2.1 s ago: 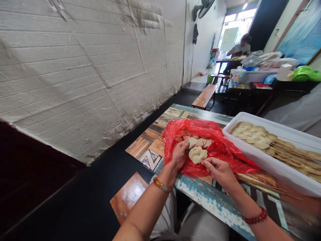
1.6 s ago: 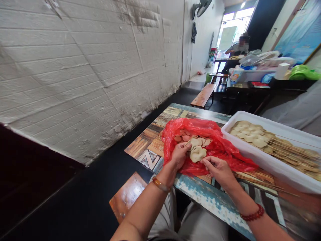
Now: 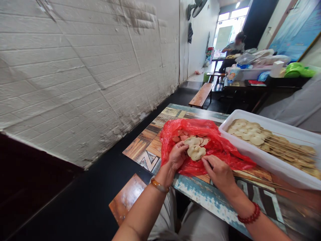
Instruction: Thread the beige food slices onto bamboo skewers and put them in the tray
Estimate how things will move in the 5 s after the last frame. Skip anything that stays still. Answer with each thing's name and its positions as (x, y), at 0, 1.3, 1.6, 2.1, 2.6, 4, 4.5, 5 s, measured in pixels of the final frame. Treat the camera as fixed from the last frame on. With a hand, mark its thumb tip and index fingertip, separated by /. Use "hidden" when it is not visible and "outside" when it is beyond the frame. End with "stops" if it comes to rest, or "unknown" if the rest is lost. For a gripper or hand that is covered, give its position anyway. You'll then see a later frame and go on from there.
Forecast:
bamboo skewer with beige slices: (198, 155) (197, 158) (200, 161) (199, 162) (196, 152) (188, 151) stops
left hand: (190, 146)/(190, 143) (192, 146)/(193, 143) (196, 150)/(197, 146) (197, 150)/(197, 149) (189, 144)/(190, 141) (181, 140)/(185, 138) unknown
right hand: (204, 161)/(201, 162) (203, 157)/(203, 160) (203, 153)/(201, 152) (202, 154)/(201, 155) (207, 155)/(204, 156) (197, 164)/(196, 168) stops

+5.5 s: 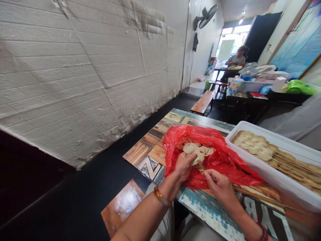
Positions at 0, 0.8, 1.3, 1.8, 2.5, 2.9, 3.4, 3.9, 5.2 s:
bamboo skewer with beige slices: (199, 159) (198, 161) (198, 161) (201, 158) (203, 159) (203, 160) (201, 160) (200, 161) (206, 162)
left hand: (198, 154)/(198, 151) (188, 147)/(191, 147) (192, 149)/(194, 148) unknown

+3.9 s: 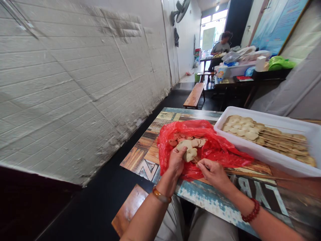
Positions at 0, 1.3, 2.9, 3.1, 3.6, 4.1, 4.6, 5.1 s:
bamboo skewer with beige slices: (192, 155) (196, 154) (212, 144) (211, 145) (212, 143) (212, 145) (208, 149) (203, 163)
thin beige food slice: hidden hidden hidden hidden (183, 139) (182, 136) (187, 145) (183, 146)
left hand: (188, 147)/(187, 144) (195, 153)/(195, 150) (180, 143)/(181, 142) (184, 144)/(182, 143) (185, 142)/(183, 141) (182, 136)/(178, 137) (188, 148)/(186, 147) (183, 148)/(183, 145)
right hand: (199, 164)/(199, 171) (200, 162)/(199, 168) (218, 151)/(214, 154) (217, 152)/(214, 156) (218, 152)/(213, 155) (217, 152)/(213, 156) (213, 155)/(211, 159) (209, 168)/(210, 173)

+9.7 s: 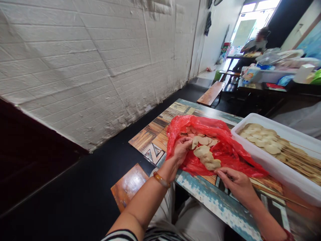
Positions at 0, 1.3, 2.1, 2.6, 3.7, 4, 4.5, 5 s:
bamboo skewer with beige slices: (211, 163) (212, 163) (211, 162) (211, 163) (211, 162) (211, 161) (206, 159) (205, 158)

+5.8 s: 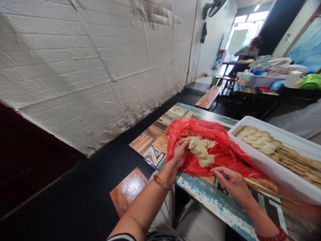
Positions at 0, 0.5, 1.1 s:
bamboo skewer with beige slices: (205, 159) (207, 158) (206, 152)
thin beige food slice: (193, 143) (194, 141) (195, 135)
left hand: (190, 141)/(191, 139) (187, 138)/(190, 136) (197, 145)/(198, 146)
right hand: (214, 172)/(212, 173) (217, 170)/(212, 170) (219, 165)/(214, 166)

